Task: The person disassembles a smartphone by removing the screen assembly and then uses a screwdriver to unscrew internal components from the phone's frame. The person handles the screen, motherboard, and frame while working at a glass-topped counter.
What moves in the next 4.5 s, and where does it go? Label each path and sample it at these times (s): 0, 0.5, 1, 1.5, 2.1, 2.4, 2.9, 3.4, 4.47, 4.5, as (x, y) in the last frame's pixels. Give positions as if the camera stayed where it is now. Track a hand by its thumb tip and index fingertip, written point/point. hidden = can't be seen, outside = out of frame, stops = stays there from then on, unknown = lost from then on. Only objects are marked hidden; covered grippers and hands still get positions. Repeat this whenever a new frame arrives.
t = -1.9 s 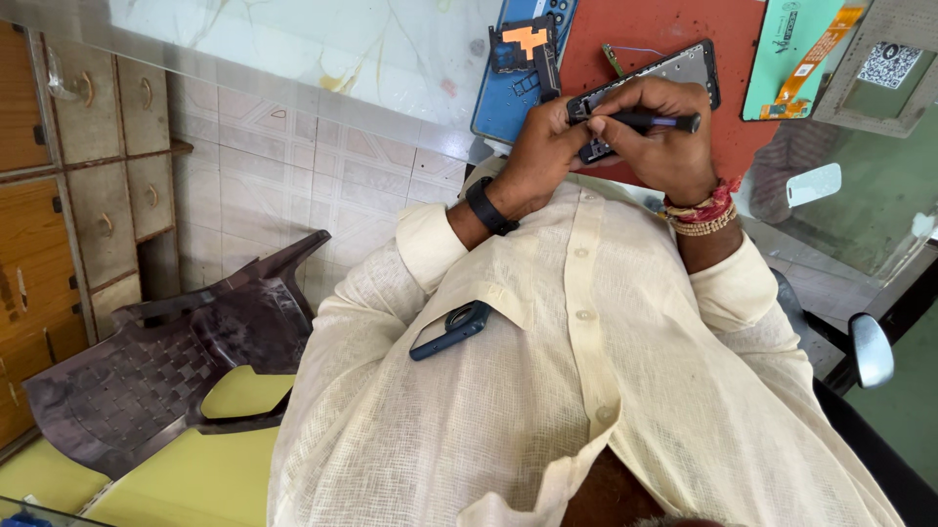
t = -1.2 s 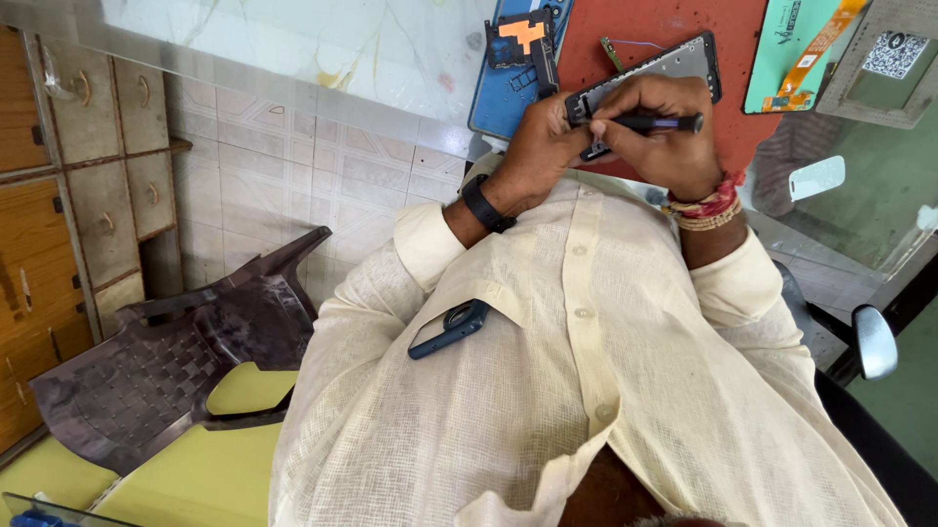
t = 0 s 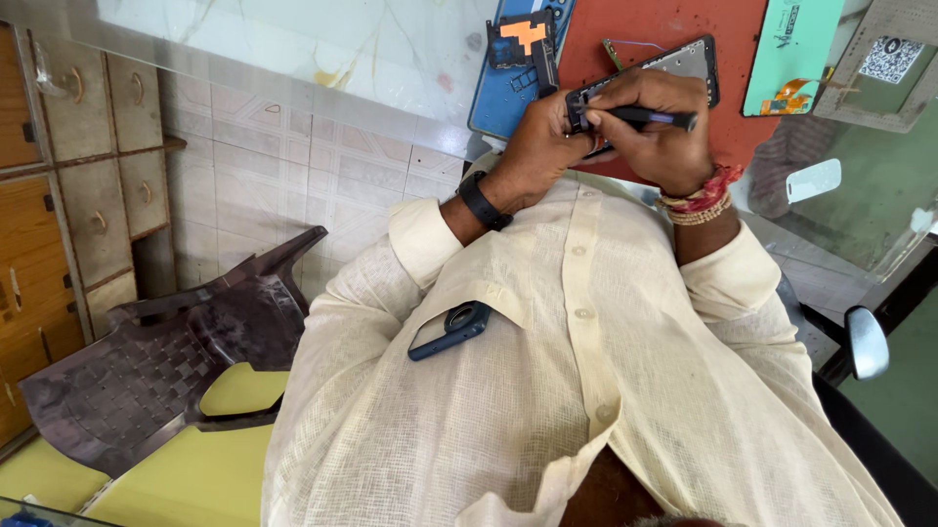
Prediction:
black and purple screwdriver: (648, 116) (636, 134) (638, 125) (652, 118) (654, 131) (646, 110) (641, 108) (655, 111) (662, 88) (656, 94)
small green circuit board with wire: (613, 54) (613, 54) (613, 54) (613, 54) (613, 54) (613, 54) (613, 54) (613, 54) (605, 36) (608, 35)
left hand: (598, 133)/(612, 109) (603, 122)/(615, 101) (601, 129)/(615, 106) (599, 137)/(610, 113) (552, 67)/(599, 98) (546, 70)/(602, 90) (526, 78)/(605, 94) (581, 117)/(606, 101) (592, 131)/(609, 110) (591, 132)/(610, 111)
right hand: (591, 118)/(600, 109) (592, 104)/(605, 104) (593, 102)/(604, 98) (592, 118)/(604, 115) (596, 151)/(606, 144) (583, 110)/(595, 103) (579, 110)/(588, 103) (595, 89)/(605, 88) (601, 54)/(624, 64) (598, 69)/(620, 72)

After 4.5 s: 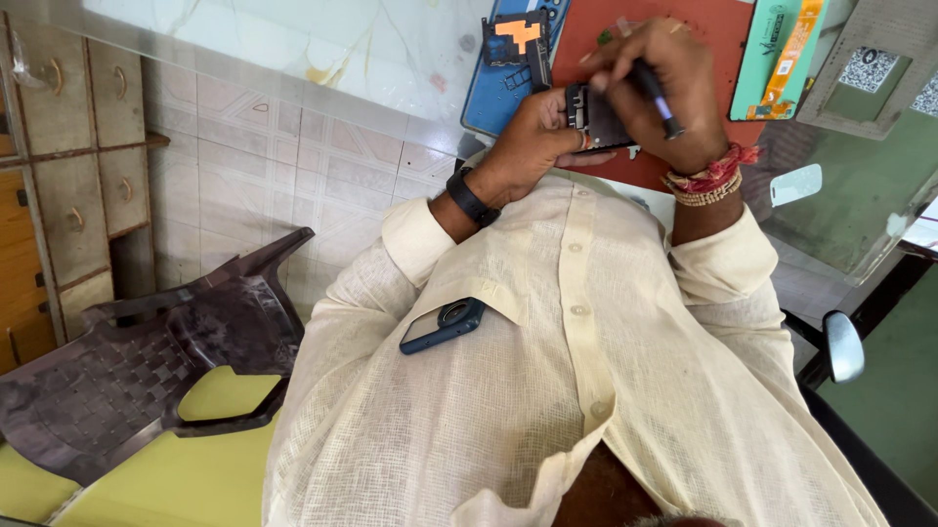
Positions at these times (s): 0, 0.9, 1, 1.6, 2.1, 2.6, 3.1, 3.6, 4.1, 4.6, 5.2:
black and purple screwdriver: (655, 97) (690, 112) (680, 130) (644, 125) (644, 118) (646, 104) (662, 114) (628, 134) (625, 130) (648, 136) (616, 139)
right hand: (598, 71)/(620, 75) (658, 68)/(667, 49) (629, 95)/(626, 69) (588, 123)/(601, 112) (585, 124)/(597, 112) (585, 109)/(594, 98) (597, 93)/(610, 87) (580, 107)/(590, 101) (587, 106)/(592, 98) (612, 103)/(620, 100) (585, 110)/(593, 102)

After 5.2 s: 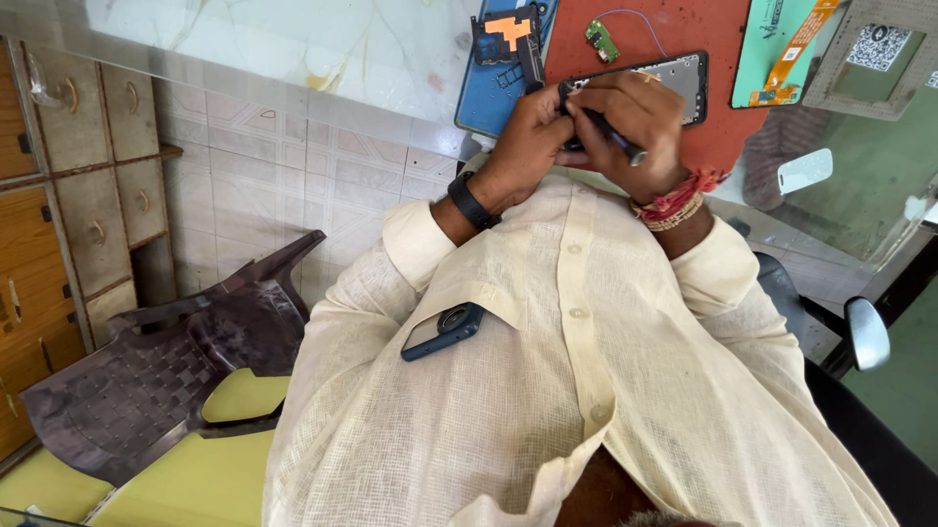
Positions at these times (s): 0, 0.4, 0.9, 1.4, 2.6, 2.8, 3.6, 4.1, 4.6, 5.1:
black smartphone frame: (633, 101) (630, 103) (627, 97) (650, 99) (565, 110) (467, 77) (500, 69) (647, 26) (640, 25) (645, 39)
black and purple screwdriver: (610, 135) (667, 118) (651, 127) (756, 122) (902, 151) (799, 159) (754, 105) (713, 135) (754, 138) (711, 153)
small green circuit board with wire: (602, 41) (602, 41) (602, 41) (608, 48) hidden hidden hidden hidden hidden (575, 27)
left hand: (575, 120)/(600, 95) (577, 117)/(601, 96) (575, 116)/(598, 97) (577, 121)/(595, 100) (525, 140)/(528, 113) (459, 125)/(451, 94) (494, 115)/(478, 83) (634, 53)/(638, 23) (628, 37)/(637, 20) (589, 8)/(676, 22)
right hand: (579, 106)/(585, 98) (625, 87)/(634, 85) (628, 94)/(633, 92) (722, 66)/(746, 62) (849, 96)/(854, 78) (783, 98)/(782, 92) (747, 44)/(744, 47) (687, 83)/(681, 84) (735, 81)/(727, 76) (689, 95)/(683, 92)

